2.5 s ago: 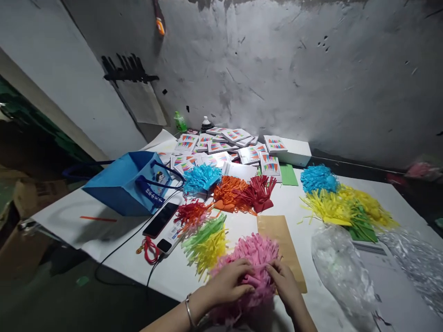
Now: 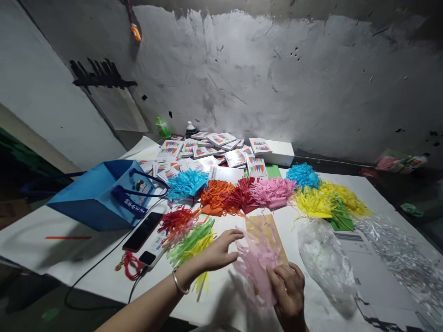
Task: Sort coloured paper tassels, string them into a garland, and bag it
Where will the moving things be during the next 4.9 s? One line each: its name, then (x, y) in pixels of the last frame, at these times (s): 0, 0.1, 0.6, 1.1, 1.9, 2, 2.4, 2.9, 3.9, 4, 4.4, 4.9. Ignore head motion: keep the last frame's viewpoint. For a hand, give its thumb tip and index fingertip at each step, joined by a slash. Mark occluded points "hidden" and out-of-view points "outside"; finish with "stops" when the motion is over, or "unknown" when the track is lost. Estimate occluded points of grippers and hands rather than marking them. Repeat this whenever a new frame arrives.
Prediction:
pink paper tassel: (258, 263) (256, 265) (272, 265) (241, 267) stops
left hand: (238, 256)/(245, 243) (250, 259)/(246, 261) (262, 283)/(261, 283) (226, 279)/(235, 262) (236, 280)/(241, 282) (236, 278)/(240, 280) (236, 276)/(239, 279) (233, 257)/(235, 263) (236, 271)/(238, 271) (235, 271)/(235, 272) (235, 260)/(234, 263) (236, 266)/(239, 262)
right hand: (281, 283)/(267, 270) (278, 284)/(266, 270) (305, 270)/(293, 253) (260, 289)/(253, 278) (248, 285)/(245, 284) (248, 280)/(246, 277) (269, 271)/(271, 260) (254, 258)/(254, 266) (245, 270)/(242, 272) (247, 270)/(245, 273) (251, 261)/(249, 263) (244, 268)/(242, 270)

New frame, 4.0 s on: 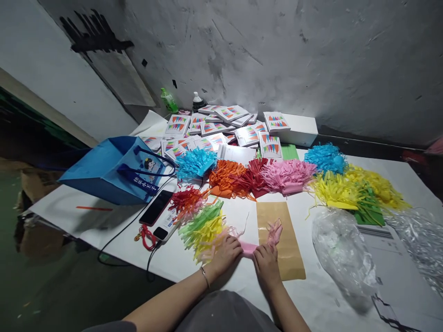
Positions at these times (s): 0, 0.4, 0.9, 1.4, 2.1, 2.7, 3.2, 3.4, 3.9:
pink paper tassel: (248, 249) (249, 248) (249, 249) (248, 252) (245, 251) (246, 250) (247, 249) (246, 247) (251, 273)
left hand: (242, 253)/(243, 253) (243, 242)/(242, 244) (243, 248)/(246, 244) (239, 252)/(240, 253) (241, 252)/(241, 253) (241, 248)/(240, 250) (243, 253)/(244, 256) (244, 249)/(245, 253) (261, 263)/(256, 266)
right hand: (254, 253)/(253, 256) (259, 245)/(257, 247) (252, 251)/(250, 252) (258, 252)/(256, 254) (250, 252)/(249, 253) (255, 251)/(253, 253) (252, 252)/(248, 254) (250, 250)/(247, 252) (262, 263)/(257, 263)

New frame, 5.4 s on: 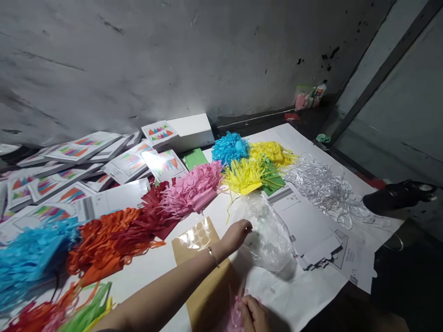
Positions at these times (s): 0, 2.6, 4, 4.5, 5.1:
pink paper tassel: (235, 315) outside outside hidden hidden
left hand: (250, 231)/(252, 232) (39, 317)/(43, 319) outside outside outside
right hand: (243, 303)/(238, 313) outside (68, 326)/(103, 297) outside outside

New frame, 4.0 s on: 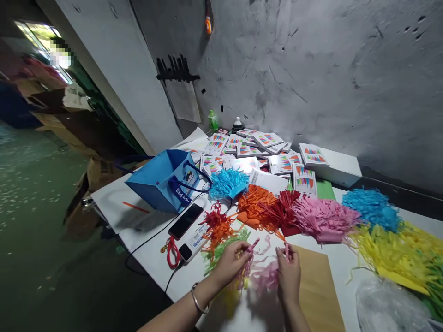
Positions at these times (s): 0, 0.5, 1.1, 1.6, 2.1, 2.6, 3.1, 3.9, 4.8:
pink paper tassel: (271, 272) (279, 313) outside outside outside outside outside (242, 256) (238, 257)
pink paper tassel: (245, 263) (261, 307) outside outside outside (262, 327) (264, 316) (238, 253) (233, 254)
left hand: (252, 254)/(253, 254) (254, 302)/(260, 299) outside outside outside/(271, 331) (253, 309)/(253, 307) (251, 321)/(257, 320) (249, 275)/(254, 269) unknown
right hand: (277, 248)/(280, 245) (281, 288)/(280, 293) outside outside outside/(281, 315) (286, 305)/(282, 296) (279, 304)/(276, 301) (232, 302)/(230, 282) (389, 289)/(374, 278)

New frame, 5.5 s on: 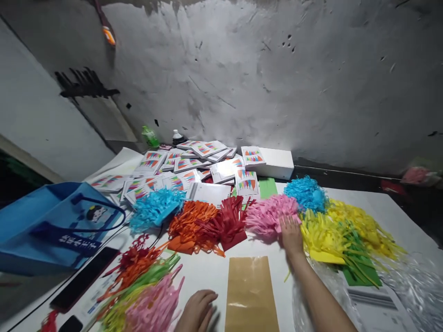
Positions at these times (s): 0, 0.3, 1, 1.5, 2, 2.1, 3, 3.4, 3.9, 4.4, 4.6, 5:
stack of dark red fringed paper: (229, 222) (231, 222) (223, 257) outside outside outside outside outside outside outside outside outside
right hand: (286, 230)/(278, 219) (280, 252)/(273, 237) (235, 315)/(228, 297) outside outside outside outside outside outside outside outside outside

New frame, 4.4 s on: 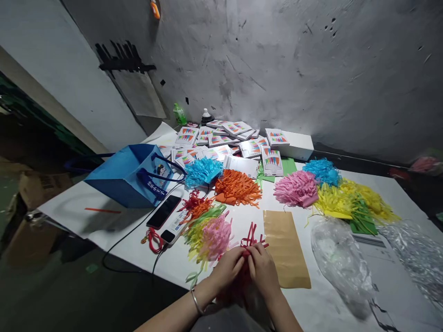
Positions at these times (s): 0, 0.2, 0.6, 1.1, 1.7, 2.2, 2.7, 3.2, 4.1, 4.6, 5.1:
stack of dark red fringed paper: (244, 269) (244, 267) (247, 270) (247, 266) (246, 188) (261, 191) (269, 194) stops
dark red paper tassel: hidden hidden hidden hidden hidden (301, 244) (292, 235) (275, 250) (275, 260) (258, 262) (258, 261)
left hand: (245, 257)/(251, 256) (242, 259)/(251, 249) (245, 262)/(254, 257) (238, 249)/(245, 250) (241, 171)/(240, 170) (263, 174)/(263, 175) (289, 234)/(292, 219) (273, 246)/(270, 229) (241, 258)/(244, 251) (253, 277)/(254, 277) unknown
right hand: (250, 255)/(245, 248) (255, 250)/(251, 252) (255, 252)/(251, 256) (266, 245)/(264, 247) unknown

